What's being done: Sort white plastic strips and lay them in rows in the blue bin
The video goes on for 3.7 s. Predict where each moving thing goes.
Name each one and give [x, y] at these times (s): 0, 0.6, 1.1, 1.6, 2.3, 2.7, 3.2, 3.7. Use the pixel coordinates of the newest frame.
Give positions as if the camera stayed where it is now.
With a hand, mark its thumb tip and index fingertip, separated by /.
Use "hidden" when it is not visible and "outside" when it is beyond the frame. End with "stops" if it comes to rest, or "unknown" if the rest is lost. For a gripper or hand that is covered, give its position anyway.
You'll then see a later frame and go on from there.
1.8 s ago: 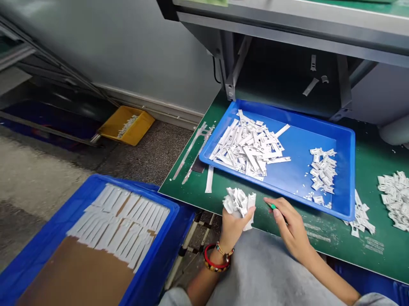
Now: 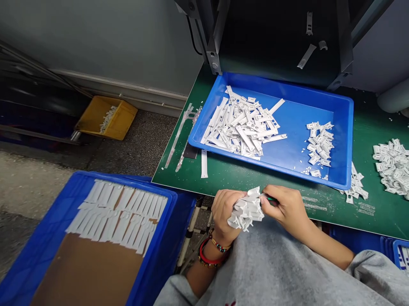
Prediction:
bunch of white plastic strips: [246, 210] [241, 207] [234, 192] [201, 195] [234, 202] [238, 215] [239, 212] [241, 207]
green-handled cutter: [270, 199] [275, 188] [258, 186] [242, 169] [262, 194] [267, 205] [276, 184] [268, 201]
left hand: [247, 202]/[246, 197] [246, 199]/[241, 194] [244, 196]/[238, 189] [214, 193]/[209, 189] [254, 210]/[247, 199] [251, 210]/[245, 205] [252, 212]/[248, 203] [253, 208]/[249, 200]
right hand: [262, 196]/[266, 206] [271, 189]/[253, 179] [244, 185]/[242, 185] [229, 172]/[228, 167] [255, 198]/[249, 198] [272, 209]/[254, 197] [277, 192]/[266, 180] [261, 202]/[268, 209]

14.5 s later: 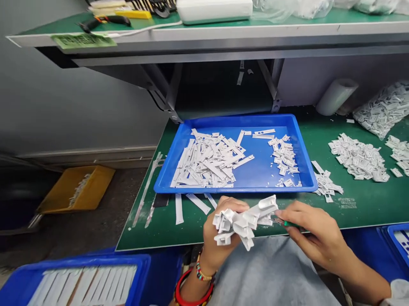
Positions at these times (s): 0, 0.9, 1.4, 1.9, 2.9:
bunch of white plastic strips: [243, 223] [249, 217] hidden hidden [239, 220]
green-handled cutter: [287, 224] [291, 216] hidden hidden [283, 196]
left hand: [253, 229]/[247, 214] [261, 221]/[253, 217] unknown
right hand: [290, 225]/[274, 219] [274, 215]/[270, 200] unknown

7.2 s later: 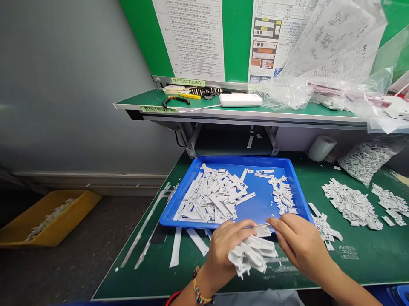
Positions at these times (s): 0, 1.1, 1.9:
bunch of white plastic strips: [252, 252] [218, 255] [171, 287]
left hand: [251, 246]/[256, 235] [202, 262]/[215, 250] [167, 290]/[171, 277]
right hand: [278, 229]/[267, 223] [288, 231]/[282, 220] [267, 259]/[261, 252]

